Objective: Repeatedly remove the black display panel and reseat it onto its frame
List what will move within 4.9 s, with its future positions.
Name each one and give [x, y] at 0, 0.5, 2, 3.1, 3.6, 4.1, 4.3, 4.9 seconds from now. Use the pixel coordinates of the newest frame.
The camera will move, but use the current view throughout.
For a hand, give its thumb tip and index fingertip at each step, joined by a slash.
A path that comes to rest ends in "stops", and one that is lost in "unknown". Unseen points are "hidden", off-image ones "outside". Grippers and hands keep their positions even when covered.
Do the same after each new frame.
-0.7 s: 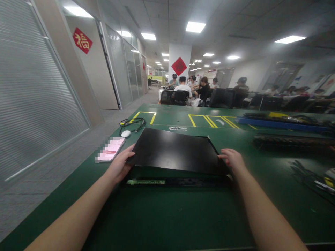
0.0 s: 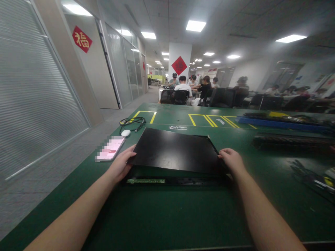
left hand: [138, 154]/[143, 144] [138, 151]/[142, 144] [140, 153]/[141, 147] [143, 171]/[143, 156] [139, 176]/[144, 156] [139, 176]/[146, 159] [139, 176]/[146, 160] [141, 174]/[144, 161]

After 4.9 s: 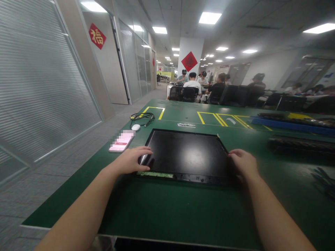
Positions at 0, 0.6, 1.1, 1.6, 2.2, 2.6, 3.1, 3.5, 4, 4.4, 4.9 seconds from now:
left hand: [149, 167]/[153, 155] [145, 155]/[147, 147] [142, 155]/[145, 155] [141, 156]/[144, 157] [143, 154]/[140, 156] [142, 152]/[140, 156] [143, 148]/[139, 150] [146, 147]/[139, 148] [148, 147]/[142, 148] stops
right hand: [232, 155]/[230, 154] [227, 160]/[224, 157] [231, 164]/[225, 158] stops

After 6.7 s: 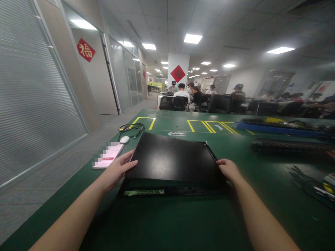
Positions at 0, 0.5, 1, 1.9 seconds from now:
black display panel: [174, 158] [175, 153] [178, 150] hidden
left hand: [139, 160]/[142, 150] [140, 161]/[141, 145] [133, 156]/[136, 144] [144, 170]/[145, 164]

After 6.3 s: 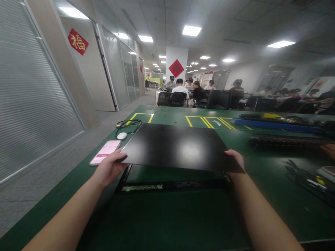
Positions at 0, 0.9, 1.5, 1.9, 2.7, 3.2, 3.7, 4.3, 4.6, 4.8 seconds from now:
black display panel: [179, 146] [169, 147] [170, 150] [172, 151] [172, 153] stops
left hand: [127, 153]/[131, 144] [126, 152]/[130, 144] [132, 156]/[134, 144] [136, 160]/[136, 150] [137, 165]/[136, 155] [138, 161]/[137, 158] [137, 162]/[137, 153] stops
right hand: [224, 152]/[220, 147] [216, 154]/[213, 150] [217, 153]/[215, 152] [218, 153]/[217, 153] [217, 155]/[215, 155] [217, 156]/[215, 157] stops

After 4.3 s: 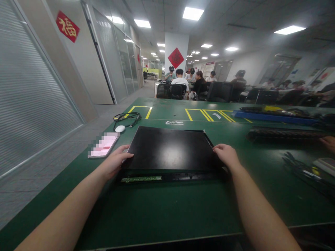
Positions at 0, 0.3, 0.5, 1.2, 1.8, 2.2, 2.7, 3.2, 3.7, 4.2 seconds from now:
left hand: [136, 155]/[135, 146] [136, 155]/[135, 146] [136, 155]/[135, 146] [135, 152]/[135, 143] [134, 156]/[135, 150] [135, 158]/[135, 154] stops

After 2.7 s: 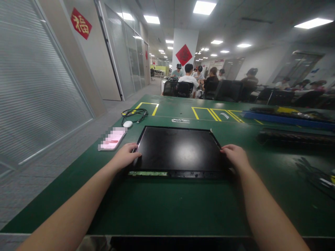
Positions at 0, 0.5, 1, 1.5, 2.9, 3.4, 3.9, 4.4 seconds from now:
left hand: [141, 153]/[142, 150] [142, 153]/[141, 150] [142, 154]/[141, 150] [143, 154]/[142, 150] [142, 169]/[148, 150] [141, 168]/[152, 153] [140, 167]/[151, 157] [141, 168]/[150, 156]

